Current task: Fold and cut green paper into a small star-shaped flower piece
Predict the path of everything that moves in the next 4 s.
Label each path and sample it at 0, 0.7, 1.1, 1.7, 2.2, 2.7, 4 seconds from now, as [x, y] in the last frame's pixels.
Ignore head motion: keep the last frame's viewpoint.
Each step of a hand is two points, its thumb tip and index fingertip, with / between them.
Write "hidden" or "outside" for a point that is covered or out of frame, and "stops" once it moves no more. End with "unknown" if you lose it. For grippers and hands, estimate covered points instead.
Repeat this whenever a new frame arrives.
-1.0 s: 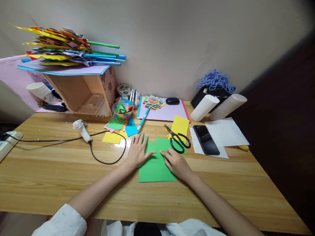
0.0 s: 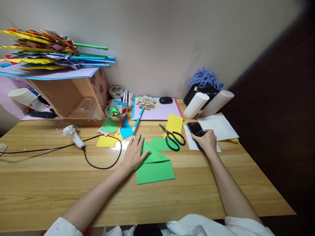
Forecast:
large green folded paper: [154, 166] [151, 165] [153, 158] [159, 163] [169, 164] [169, 166] [154, 167]
left hand: [157, 152]/[152, 139] [151, 148]/[147, 137] [150, 146]/[147, 140] [163, 146]/[160, 153] [173, 148]/[166, 154] [172, 147]/[167, 153] [170, 151]/[163, 154]
right hand: [199, 136]/[210, 132] [160, 158]/[160, 150] [164, 155]/[166, 155] [213, 138]/[220, 143] [210, 142]/[220, 146] [219, 131]/[215, 138] [173, 152]/[173, 154]

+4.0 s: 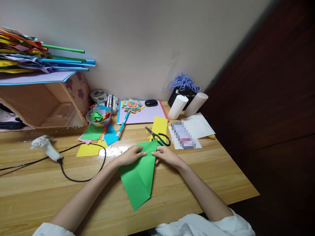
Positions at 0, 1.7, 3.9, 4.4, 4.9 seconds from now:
right hand: [158, 155]/[159, 158] [161, 150]/[165, 156] [159, 148]/[164, 154] [160, 147]/[164, 153] [157, 146]/[161, 153]

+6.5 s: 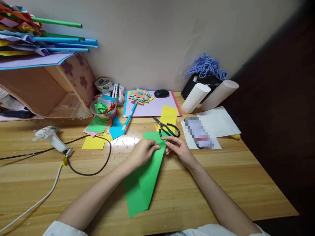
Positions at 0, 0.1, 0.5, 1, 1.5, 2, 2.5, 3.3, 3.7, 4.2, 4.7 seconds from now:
large green folded paper: [144, 176] [144, 177] [145, 179] [145, 186] [143, 186] [148, 184] [155, 169] [153, 159] [151, 156] [148, 156] [145, 172]
left hand: [167, 148]/[163, 154] [168, 148]/[163, 154] [170, 148]/[166, 154] [169, 148]/[165, 155] [170, 149]/[167, 156] [167, 145]/[164, 153] [166, 147]/[161, 151] [158, 138]/[159, 139] [156, 136]/[157, 137] [154, 134]/[156, 135] [163, 149]/[163, 142]
right hand: [173, 145]/[169, 141] [173, 145]/[169, 141] [174, 144]/[170, 141] [173, 145]/[170, 144] [173, 145]/[175, 150] [167, 150]/[171, 157] [169, 149]/[170, 155] [166, 155]/[167, 161] [165, 161]/[167, 163] [167, 169]/[161, 160] [166, 160]/[167, 165]

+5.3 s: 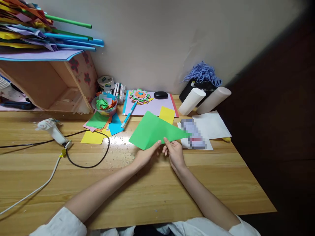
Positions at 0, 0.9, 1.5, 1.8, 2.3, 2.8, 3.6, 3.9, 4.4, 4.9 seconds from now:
large green folded paper: [155, 130] [161, 129] [147, 120] [151, 144] [150, 128] [138, 118] [140, 115] [142, 118] stops
black scissors: [162, 129] [162, 129] [162, 129] [162, 129] [162, 129] [162, 130] [150, 151] [152, 149] stops
left hand: [167, 143]/[167, 153] [160, 142]/[159, 153] [150, 132]/[147, 144] [148, 146]/[145, 147] [150, 129]/[149, 133] [136, 118]/[131, 125] [134, 116]/[126, 125] [137, 119]/[130, 127] stops
right hand: [171, 140]/[172, 149] [168, 143]/[167, 147] [191, 132]/[188, 133] [174, 142]/[170, 140] [175, 137]/[174, 135] [173, 139]/[174, 134] [170, 158]/[155, 157] [173, 156]/[157, 157] [173, 157]/[157, 157] [170, 157]/[159, 158]

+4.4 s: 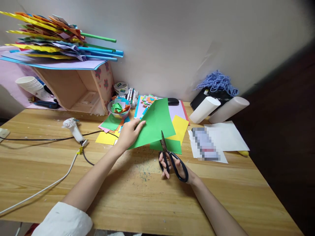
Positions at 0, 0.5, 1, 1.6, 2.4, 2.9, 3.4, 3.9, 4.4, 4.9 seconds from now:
large green folded paper: [157, 124] [157, 124] [156, 124] [158, 129] [159, 135] [157, 136] [158, 140] [151, 147] [153, 152] [154, 157]
left hand: [152, 124]/[145, 131] [152, 124]/[145, 132] [152, 124]/[144, 132] [156, 128]/[150, 135] [160, 131]/[151, 138] [160, 131]/[152, 138] [163, 134]/[155, 142] [159, 130]/[154, 138] [162, 135]/[160, 142] [165, 136]/[161, 146]
right hand: [186, 164]/[168, 163] [183, 164]/[170, 164] [175, 162]/[170, 165] [178, 160]/[168, 164] [179, 158]/[168, 162] [171, 158]/[169, 162] [173, 158]/[170, 162] [169, 162]/[169, 167] [170, 161]/[167, 165] [175, 161]/[166, 167]

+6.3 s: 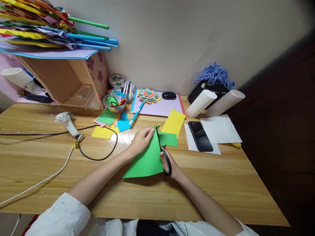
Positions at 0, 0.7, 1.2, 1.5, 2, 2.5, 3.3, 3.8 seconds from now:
large green folded paper: [148, 159] [140, 154] [138, 154] [136, 155] [137, 154] [136, 155] [142, 149] [144, 151]
black scissors: [161, 149] [167, 140] [176, 137] stops
green paper offcut strip: hidden [156, 140] [154, 141] [157, 135] [155, 132] stops
left hand: [162, 131]/[158, 139] [155, 129]/[152, 136] [145, 167]/[144, 147] [138, 169]/[138, 157] [138, 166]/[136, 157] [133, 160]/[133, 160] [135, 148]/[132, 140] [136, 146]/[135, 140]
right hand: [166, 154]/[156, 152] [170, 145]/[174, 148] [170, 148]/[169, 140] [162, 157]/[159, 143] [160, 158]/[155, 150] [154, 164]/[157, 160] [160, 147]/[163, 143] [165, 145]/[166, 143]

